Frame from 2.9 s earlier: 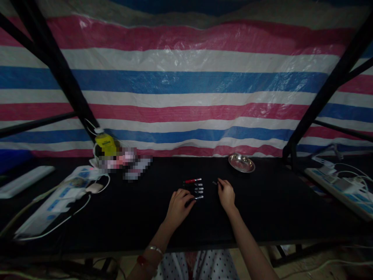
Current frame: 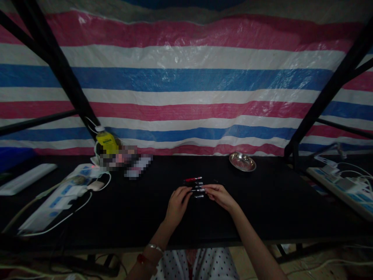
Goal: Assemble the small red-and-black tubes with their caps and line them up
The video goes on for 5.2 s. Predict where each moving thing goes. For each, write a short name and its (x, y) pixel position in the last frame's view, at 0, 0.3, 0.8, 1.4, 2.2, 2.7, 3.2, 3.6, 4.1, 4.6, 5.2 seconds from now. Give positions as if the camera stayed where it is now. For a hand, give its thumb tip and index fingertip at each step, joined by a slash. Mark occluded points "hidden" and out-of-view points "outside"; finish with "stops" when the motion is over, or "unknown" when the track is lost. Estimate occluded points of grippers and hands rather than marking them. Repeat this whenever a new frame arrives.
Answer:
right hand: (206, 190)/(202, 188) (213, 182)/(210, 178) (218, 180)/(216, 178) (210, 181)/(208, 180) (205, 189)/(203, 188) (215, 186)/(208, 183) (217, 186)/(211, 179) (217, 184)/(214, 179) (216, 177)/(222, 169) (221, 181)/(217, 176) (204, 187)/(200, 183)

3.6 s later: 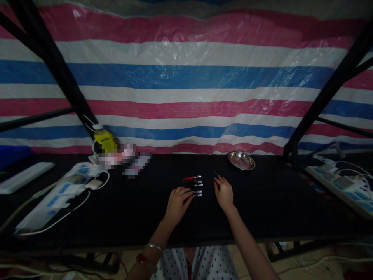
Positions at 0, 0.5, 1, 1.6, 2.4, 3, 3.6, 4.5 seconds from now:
black pen tube with silver end: (194, 185) (194, 185) (194, 185) (194, 185) (194, 185) (199, 171) (197, 180) (194, 185)
left hand: (193, 197)/(195, 193) (192, 196)/(196, 193) (192, 197)/(195, 193) (193, 197)/(195, 193) (191, 201)/(190, 188) (187, 192)/(180, 176) (187, 193)/(182, 177) (186, 191)/(188, 186)
right hand: (216, 183)/(213, 178) (215, 175)/(221, 167) (220, 179)/(216, 175) (203, 186)/(199, 181) (202, 188)/(200, 183) (208, 178)/(207, 178) (209, 180)/(208, 178) (206, 184)/(203, 181)

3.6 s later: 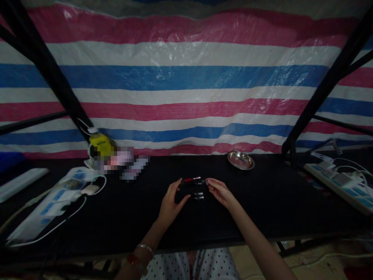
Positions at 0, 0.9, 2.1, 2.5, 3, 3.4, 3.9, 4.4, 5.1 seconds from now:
black pen tube with silver end: (197, 182) (194, 187) (192, 190) (194, 191) stops
black pen tube with silver end: (193, 184) (193, 184) (193, 184) (193, 184) (193, 184) (197, 179) (214, 173) (198, 180) (191, 184)
left hand: (187, 195)/(182, 179) (185, 193)/(187, 189) (182, 192)/(185, 189) (186, 193)/(187, 188) (192, 202)/(191, 188) (192, 200)/(189, 183) (188, 194)/(183, 179) (186, 193)/(182, 179) (186, 189)/(185, 186)
right hand: (209, 182)/(207, 180) (205, 186)/(203, 182) (219, 182)/(215, 178) (210, 182)/(207, 178) (202, 184)/(201, 180) (205, 180)/(205, 180) (215, 175)/(215, 174) (208, 182)/(207, 179) (213, 177)/(210, 174)

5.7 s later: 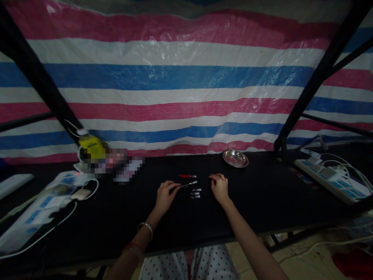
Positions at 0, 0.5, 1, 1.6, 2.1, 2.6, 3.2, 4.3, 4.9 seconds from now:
red pen tube with silver end: (187, 177) (187, 177) (191, 175) (201, 166) (188, 176) (188, 178) (190, 182) (193, 170) (192, 170)
black pen tube with silver end: (191, 197) (191, 197) (191, 197) (191, 197) (191, 197) (191, 197) (191, 197) (193, 180) (192, 180)
black pen tube with silver end: (191, 194) (191, 194) (191, 194) (191, 194) (191, 194) (191, 194) (191, 194) (193, 178) (192, 177)
black pen tube with silver end: (192, 191) (192, 191) (192, 191) (192, 191) (192, 191) (192, 191) (192, 191) (194, 175) (193, 175)
black pen tube with silver end: (188, 184) (191, 184) (194, 186) (194, 186) (194, 186) (194, 186) (194, 186) (195, 172) (194, 172)
small red cap: hidden hidden hidden hidden hidden (201, 175) (209, 176) hidden hidden
left hand: (179, 187)/(181, 185) (184, 185)/(186, 184) (185, 183)/(186, 182) (180, 177)/(180, 179) (181, 179)/(181, 174) (184, 182)/(184, 180) (185, 182)/(184, 178) (202, 177)/(195, 166) (199, 176)/(195, 169)
right hand: (213, 180)/(208, 177) (199, 176)/(197, 172) (198, 176)/(197, 175) (204, 171)/(204, 170) (198, 177)/(197, 175) (201, 173)/(200, 173) (209, 175)/(207, 175) (208, 174)/(208, 171) (205, 175)/(205, 169)

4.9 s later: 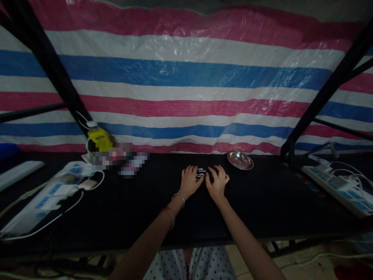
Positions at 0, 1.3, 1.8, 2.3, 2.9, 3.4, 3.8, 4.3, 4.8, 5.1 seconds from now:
left hand: (203, 175)/(199, 167) (180, 167)/(180, 172) (183, 167)/(184, 167) (182, 167)/(183, 166) (188, 169)/(188, 166) (210, 184)/(213, 176) (209, 185)/(216, 177) stops
right hand: (209, 174)/(209, 168) (230, 174)/(228, 171) (212, 176)/(210, 171) (210, 179)/(205, 172) (224, 183)/(226, 178) (215, 185)/(213, 180) (230, 181)/(229, 179) (224, 184)/(223, 184) stops

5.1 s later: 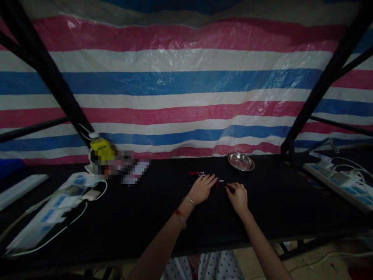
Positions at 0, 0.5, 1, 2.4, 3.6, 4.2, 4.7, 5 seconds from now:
black pen tube with silver end: hidden hidden hidden hidden (194, 190) (194, 195) (193, 196) (192, 198)
left hand: (210, 189)/(218, 180) (211, 189)/(220, 180) (213, 186)/(218, 181) (207, 190)/(206, 186) (192, 196)/(190, 199) (194, 198)/(190, 202) stops
right hand: (227, 186)/(226, 185) (226, 187)/(224, 185) (226, 186)/(224, 185) (224, 186)/(221, 184) (200, 189)/(197, 187) (197, 193)/(195, 193) stops

